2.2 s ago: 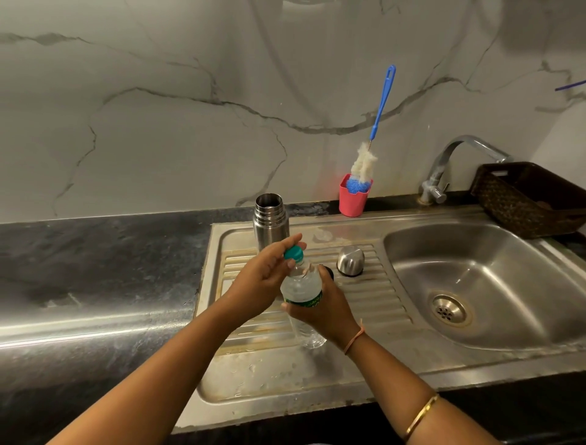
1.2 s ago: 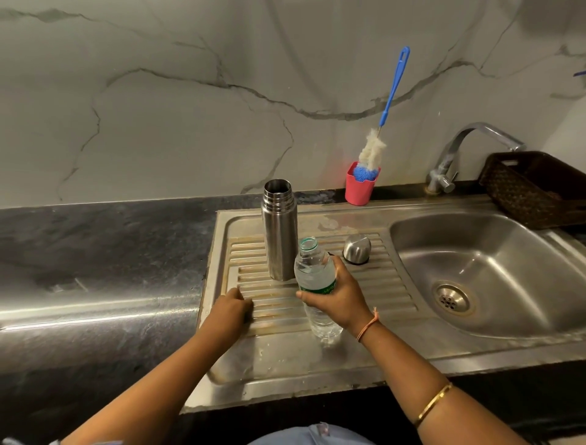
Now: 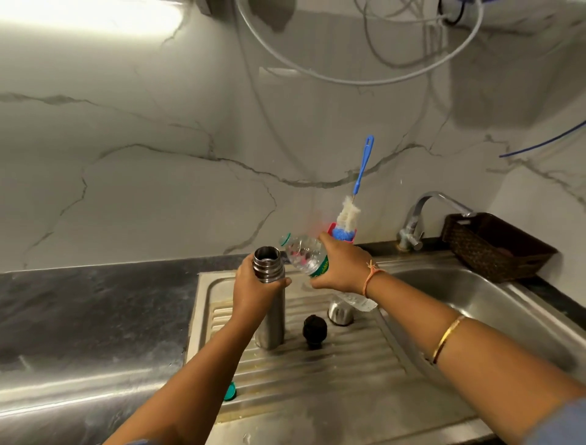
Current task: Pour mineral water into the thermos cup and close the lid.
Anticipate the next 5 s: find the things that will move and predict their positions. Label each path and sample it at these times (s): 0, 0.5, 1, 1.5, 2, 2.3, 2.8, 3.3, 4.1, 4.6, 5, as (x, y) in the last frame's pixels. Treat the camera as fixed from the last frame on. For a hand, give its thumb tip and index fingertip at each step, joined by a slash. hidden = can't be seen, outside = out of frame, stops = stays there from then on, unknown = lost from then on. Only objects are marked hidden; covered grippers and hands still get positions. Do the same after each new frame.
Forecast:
clear plastic water bottle: (325, 270) (325, 265) (329, 261) (332, 256) (331, 255) (333, 250) (334, 247) (336, 247) (336, 243) stops
right hand: (308, 277)/(316, 244) (311, 275)/(313, 241) (313, 274)/(316, 240) (317, 268)/(316, 234) (319, 266)/(315, 230) (321, 262)/(315, 225) (322, 259)/(314, 222) (322, 256)/(315, 221) (320, 250)/(311, 213) stops

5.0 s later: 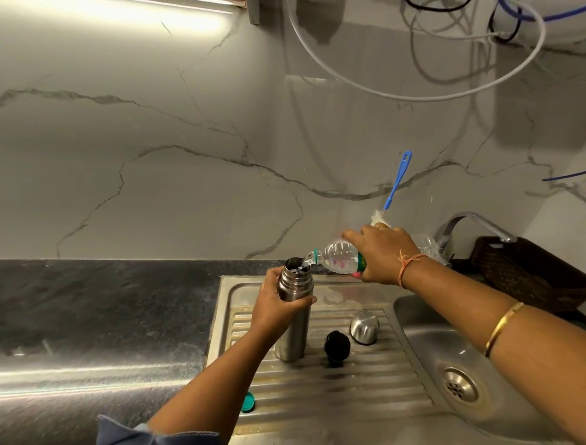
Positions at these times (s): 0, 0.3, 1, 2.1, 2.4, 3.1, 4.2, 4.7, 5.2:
clear plastic water bottle: (368, 257) (368, 256) (367, 252) (365, 236) (361, 230) (342, 206) (345, 204) (349, 216) (360, 290)
left hand: (316, 300)/(292, 271) (316, 300)/(292, 271) (316, 300)/(291, 271) (316, 297)/(289, 266) (316, 296)/(289, 266) (315, 296)/(289, 266) (315, 298)/(289, 267) (314, 298)/(287, 267) (293, 343)/(265, 307)
right hand: (350, 265)/(340, 227) (350, 265)/(340, 226) (354, 262)/(338, 224) (361, 235)/(334, 217) (351, 227)/(324, 213) (348, 230)/(321, 217) (342, 222)/(321, 212) (342, 232)/(321, 215) (342, 297)/(358, 259)

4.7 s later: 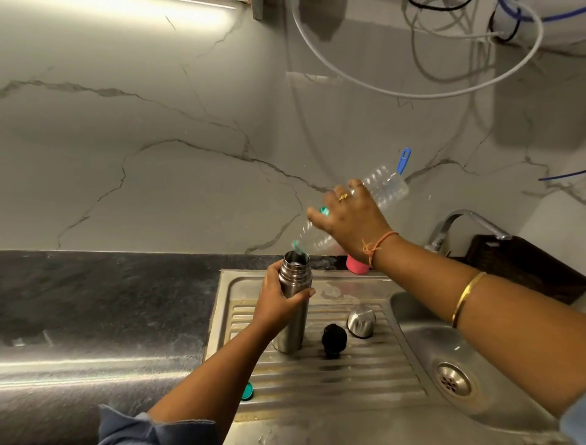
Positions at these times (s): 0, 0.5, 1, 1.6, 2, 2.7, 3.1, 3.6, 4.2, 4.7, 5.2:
clear plastic water bottle: (348, 211) (359, 283) (323, 353) (288, 360) (277, 357) (232, 380) (223, 348) (224, 342) (233, 259) (245, 261) (243, 262)
teal bottle cap: (247, 391) (247, 391) (249, 390) (264, 326) (249, 312) (215, 304) (191, 298) (195, 298) (228, 226) (248, 228) (244, 230)
left hand: (313, 291)/(287, 260) (291, 335)/(265, 299) (256, 390)/(258, 373) (261, 320)/(259, 316) (243, 317)/(245, 309) (219, 309)/(229, 287) (216, 300)/(221, 288) (225, 323)/(220, 301) (243, 251)/(229, 231) (256, 251)/(246, 231) (253, 254)/(243, 231)
right hand: (342, 226)/(321, 209) (341, 289)/(356, 253) (303, 364)/(323, 321) (269, 373)/(287, 325) (253, 370)/(272, 323) (218, 385)/(216, 342) (201, 356)/(221, 314) (207, 361)/(237, 305) (272, 289)/(298, 268) stops

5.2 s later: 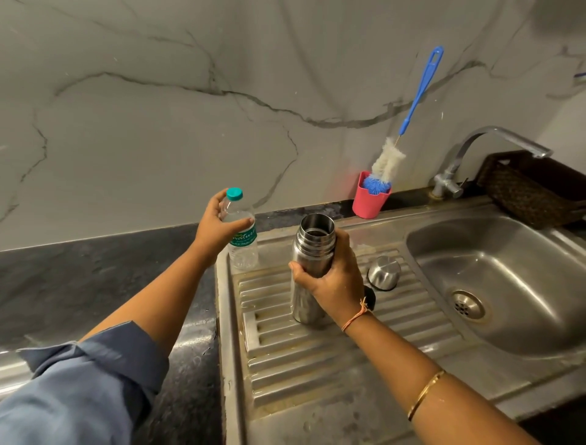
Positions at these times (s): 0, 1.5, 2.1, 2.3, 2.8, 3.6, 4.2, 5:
steel thermos body: (312, 270) (319, 275) (318, 282) stops
black thermos stopper: (369, 297) (357, 298) (325, 211) (313, 228) (314, 223) (315, 222) (310, 225) (310, 226)
left hand: (251, 221)/(231, 193) (345, 262)/(308, 231) (340, 262)/(307, 234) (338, 263)/(304, 233) (339, 262)/(306, 231) (340, 261)/(307, 234) (338, 256)/(307, 235) (328, 255)/(306, 239)
right hand: (290, 263)/(319, 231) (353, 309)/(348, 284) (326, 227)/(298, 189) (317, 247)/(289, 216) (296, 237)/(307, 217) (296, 238)/(313, 215) (295, 239)/(305, 207) (299, 231)/(312, 204)

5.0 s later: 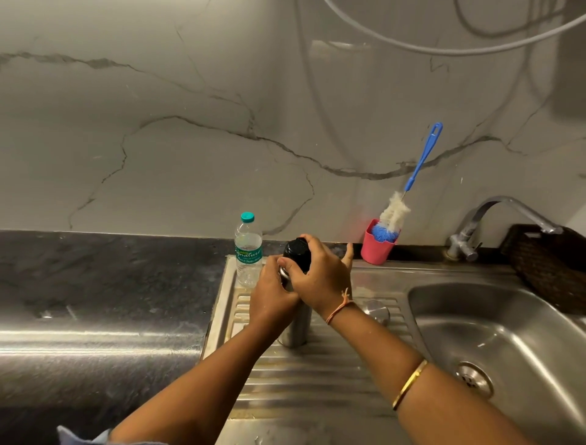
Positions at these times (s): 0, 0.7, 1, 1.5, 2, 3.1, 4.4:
steel thermos cup lid: (376, 314) (376, 314) (375, 322) (364, 296) (304, 252) (298, 259) (297, 260)
left hand: (309, 281)/(292, 263) (319, 289)/(291, 260) stops
right hand: (284, 254)/(302, 235) (341, 330)/(330, 318) (368, 314)/(359, 296) (356, 298)/(358, 278) (303, 263)/(282, 227) (305, 270)/(278, 236) (302, 272)/(274, 243)

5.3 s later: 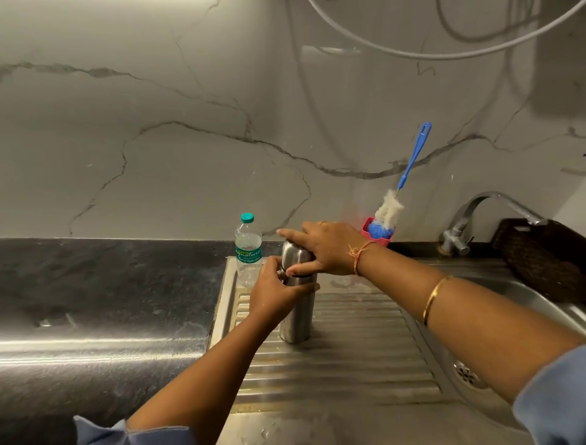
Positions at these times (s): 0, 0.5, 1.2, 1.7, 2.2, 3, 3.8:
steel thermos body: (298, 301) (298, 301) (298, 301) (311, 305) (346, 268) (349, 270) (344, 248)
steel thermos cup lid: (297, 256) (297, 257) (301, 253) (311, 253) (355, 192) (346, 199) (343, 209)
left hand: (317, 283)/(294, 266) (319, 279)/(298, 264) (297, 319)/(279, 266) (326, 300)/(300, 266) (346, 249)/(341, 230) (362, 261)/(335, 234) (352, 246)/(336, 221)
right hand: (283, 263)/(276, 224) (279, 254)/(280, 228) (312, 311)/(315, 287) (307, 320)/(308, 276) (343, 267)/(336, 238) (344, 272)/(341, 241) (334, 251)/(343, 232)

